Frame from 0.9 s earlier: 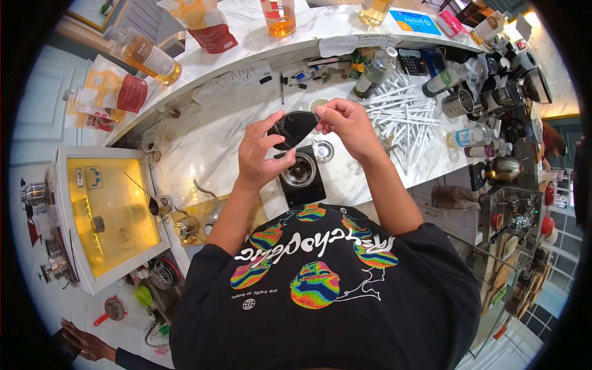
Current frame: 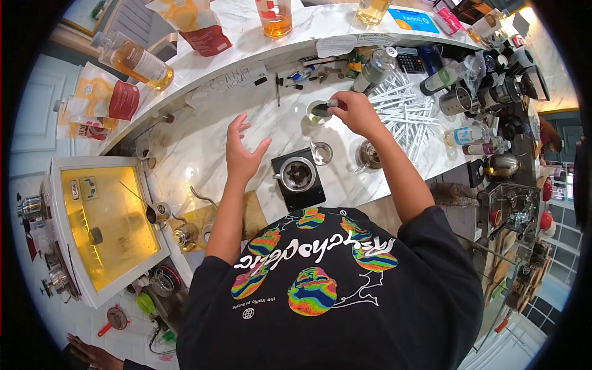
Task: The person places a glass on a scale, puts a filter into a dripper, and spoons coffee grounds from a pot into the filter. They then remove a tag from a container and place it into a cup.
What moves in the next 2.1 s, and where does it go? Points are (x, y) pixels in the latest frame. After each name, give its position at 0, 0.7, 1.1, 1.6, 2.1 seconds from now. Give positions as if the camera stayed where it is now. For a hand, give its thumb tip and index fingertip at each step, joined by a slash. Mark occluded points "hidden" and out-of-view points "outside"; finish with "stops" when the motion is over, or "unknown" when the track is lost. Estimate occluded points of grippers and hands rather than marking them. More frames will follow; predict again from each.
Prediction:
black oval scoop dish: (323, 109) (320, 114) (317, 113) (316, 114) (312, 119)
left hand: (268, 138)/(245, 113) (266, 154)/(249, 137) (268, 151)/(253, 134) (269, 149)/(256, 131) (266, 191)/(256, 174)
right hand: (331, 107)/(334, 99) (328, 115)/(324, 107) (325, 114)/(317, 101) (325, 114)/(318, 100) (337, 154)/(342, 139)

